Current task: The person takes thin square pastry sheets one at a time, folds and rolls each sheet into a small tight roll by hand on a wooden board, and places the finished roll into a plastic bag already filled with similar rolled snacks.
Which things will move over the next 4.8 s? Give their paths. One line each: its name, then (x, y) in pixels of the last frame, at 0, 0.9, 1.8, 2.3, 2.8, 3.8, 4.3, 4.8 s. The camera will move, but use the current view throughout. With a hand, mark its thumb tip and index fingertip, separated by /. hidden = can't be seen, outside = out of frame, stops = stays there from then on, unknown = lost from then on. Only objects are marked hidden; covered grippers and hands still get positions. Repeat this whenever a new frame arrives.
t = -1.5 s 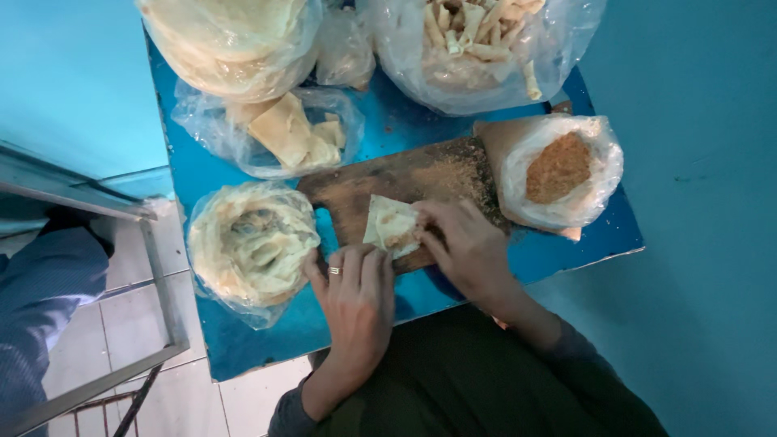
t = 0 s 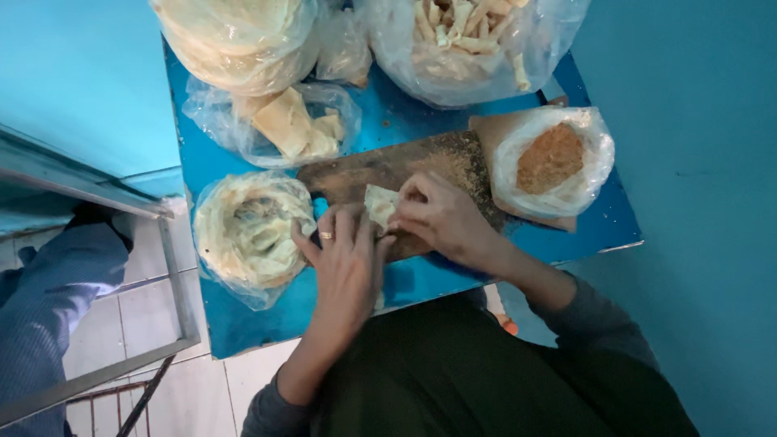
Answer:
thin pastry sheet for a small roll: (382, 211) (381, 210) (378, 207) (371, 204) (361, 198) (379, 221) (373, 222) (383, 229)
left hand: (377, 238)/(372, 225) (371, 221)/(366, 211) (364, 223)/(362, 209) (345, 216)/(344, 203) (328, 243)/(324, 222) (366, 233)/(365, 217) (357, 229)/(362, 220) (365, 243)/(366, 229)
right hand: (393, 228)/(400, 217) (393, 214)/(396, 204) (388, 219)/(385, 206) (379, 209)/(381, 200) (356, 183)/(367, 167) (384, 231)/(379, 216) (382, 222)/(369, 204) (386, 242)/(376, 200)

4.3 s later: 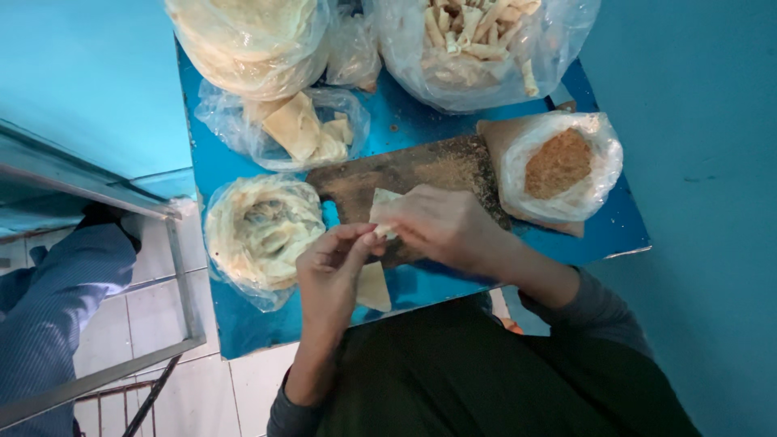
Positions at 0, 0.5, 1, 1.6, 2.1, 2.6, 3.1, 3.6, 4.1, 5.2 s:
thin pastry sheet for a small roll: (385, 229) (395, 237) (394, 246) (400, 254) (387, 244) hidden hidden hidden hidden hidden
left hand: (369, 237)/(374, 228) (377, 251)/(378, 236) (379, 255)/(377, 236) (393, 269)/(389, 251) (390, 255)/(378, 229) (383, 239)/(372, 220) (380, 232)/(369, 214) (372, 231)/(364, 228) (372, 242)/(367, 235) (387, 223)/(383, 216)
right hand: (395, 231)/(383, 212) (399, 250)/(389, 208) (425, 242)/(417, 192) (412, 256)/(419, 211) (402, 249)/(398, 189) (546, 63)/outside (534, 195)/(536, 173) (548, 159)/(566, 141) (389, 253)/(380, 224) (411, 215)/(408, 183)

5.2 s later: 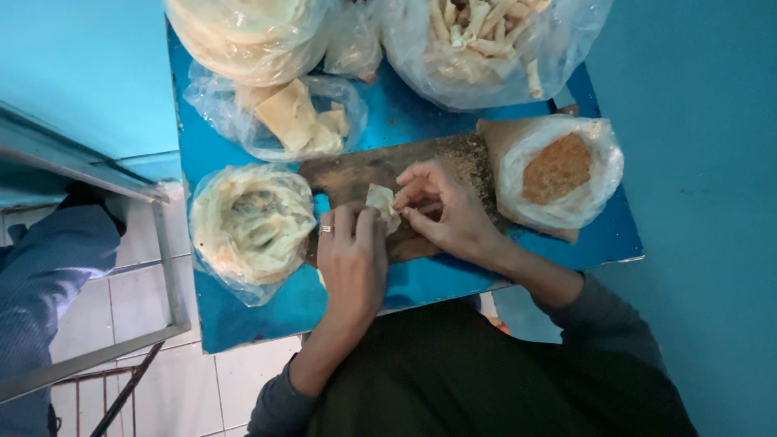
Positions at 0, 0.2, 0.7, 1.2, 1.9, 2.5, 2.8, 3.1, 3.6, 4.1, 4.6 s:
left hand: (380, 222)/(377, 214) (377, 231)/(376, 220) (374, 236)/(374, 216) (371, 219)/(366, 206) (369, 231)/(369, 214) (373, 216)/(365, 198) (374, 225)/(372, 207) (371, 217)/(369, 201) (362, 202)/(352, 188) (294, 255)/(271, 231) (360, 243)/(356, 208)
right hand: (406, 215)/(404, 181) (399, 216)/(397, 188) (401, 229)/(391, 209) (396, 220)/(394, 212) (394, 225)/(395, 212) (392, 227)/(393, 215) (392, 219)/(394, 210) (394, 217)/(394, 206) (383, 207)/(389, 196) (377, 203)/(373, 187) (396, 210)/(391, 204)

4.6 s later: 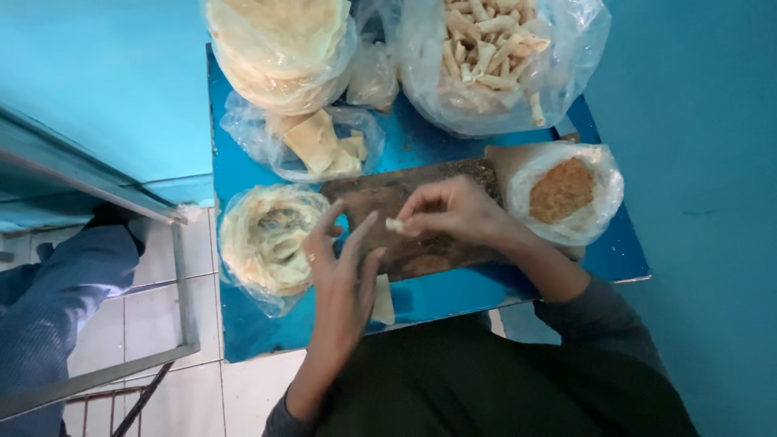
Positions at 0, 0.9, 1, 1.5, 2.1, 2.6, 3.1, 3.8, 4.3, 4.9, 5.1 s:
thin pastry sheet for a small roll: (398, 226) (417, 232) (416, 229) (396, 229) (408, 248) (411, 249) (412, 248) (415, 247) (415, 249) (445, 182) (490, 44)
left hand: (379, 254)/(376, 222) (407, 237)/(400, 231) (410, 238)/(403, 226) (400, 241)/(398, 216) (399, 255)/(404, 236) (404, 260)/(404, 241) (409, 258)/(406, 244) (410, 258)/(404, 241) (407, 257)/(396, 235) (372, 274)/(357, 232) (343, 292)/(329, 256)
right hand: (411, 226)/(406, 220) (423, 243)/(420, 214) (422, 234)/(422, 213) (420, 247)/(431, 200) (434, 232)/(422, 206) (429, 235)/(420, 213) (424, 247)/(422, 216) (428, 243)/(431, 209) (431, 239)/(430, 206) (467, 177)/(476, 132) (522, 41)/outside

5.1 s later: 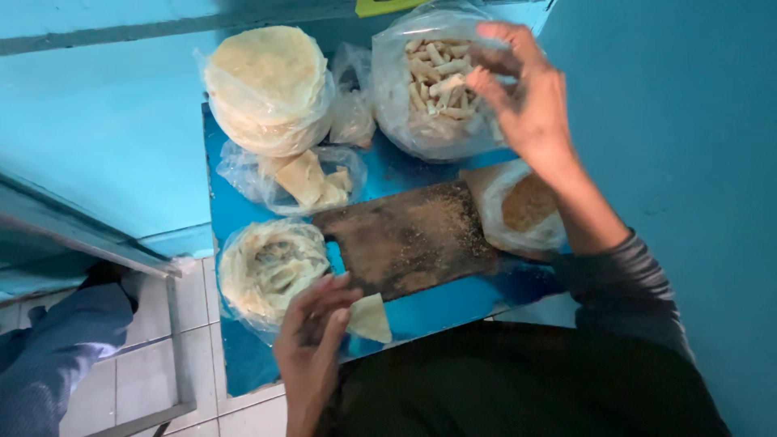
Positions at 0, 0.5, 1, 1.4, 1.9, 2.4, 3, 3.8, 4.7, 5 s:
small stack of cut pastry sheets: (369, 318) (369, 318) (354, 304) (383, 262) (405, 278) (394, 264) (399, 275) (397, 278) (405, 281) (391, 283)
left hand: (342, 313)/(327, 280) (236, 355)/(218, 342) (281, 335)/(267, 321) (317, 317)/(308, 297) (387, 283)/(382, 261) (387, 280)/(386, 265) (392, 281)/(389, 274) (395, 292)/(391, 285) (394, 291)/(390, 286) (379, 297)/(376, 292)
right hand: (473, 79)/(488, 38) (378, 301)/(365, 279) (364, 309)/(359, 296) (401, 255)/(397, 243) (423, 260)/(416, 246) (402, 278)/(400, 258) (418, 276)/(417, 254) (410, 291)/(410, 275) (428, 275)/(433, 260) (452, 261)/(455, 243)

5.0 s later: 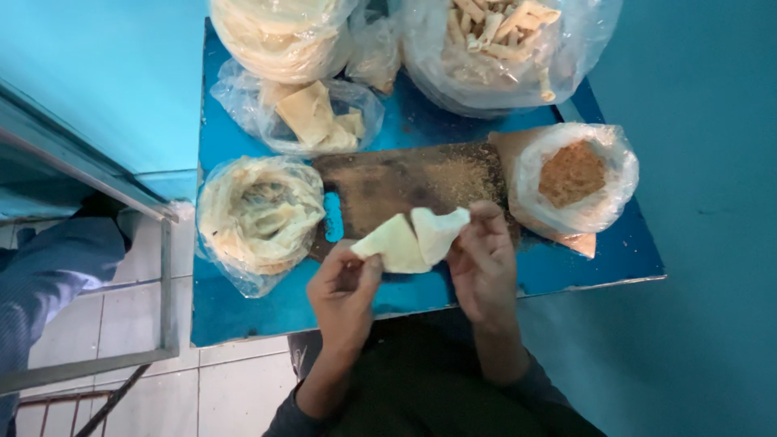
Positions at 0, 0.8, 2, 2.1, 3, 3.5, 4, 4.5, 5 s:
small stack of cut pastry sheets: (392, 246) (338, 265) (370, 283) (363, 281) (344, 276) (332, 273) stops
thin wedge-shaped pastry sheet: (438, 231) (398, 212) stops
pale cut pastry sheet: hidden hidden (394, 263) (395, 259) (409, 252) (382, 277) (381, 260) (388, 262) (396, 259)
left hand: (376, 260)/(373, 254) (321, 277)/(318, 272) (361, 293)/(360, 283) (353, 293)/(352, 281) (359, 280)/(360, 254) (349, 275)/(374, 259) (346, 270)/(367, 276) (393, 296)/(380, 277) (391, 290)/(388, 281)
right hand: (468, 230)/(474, 209) (401, 236)/(393, 212) (410, 255)/(420, 234) (419, 251)/(425, 233) (427, 281)/(439, 272) (419, 268)/(429, 243) (396, 301)/(406, 282) (416, 283)/(419, 251) (411, 285)/(422, 258)

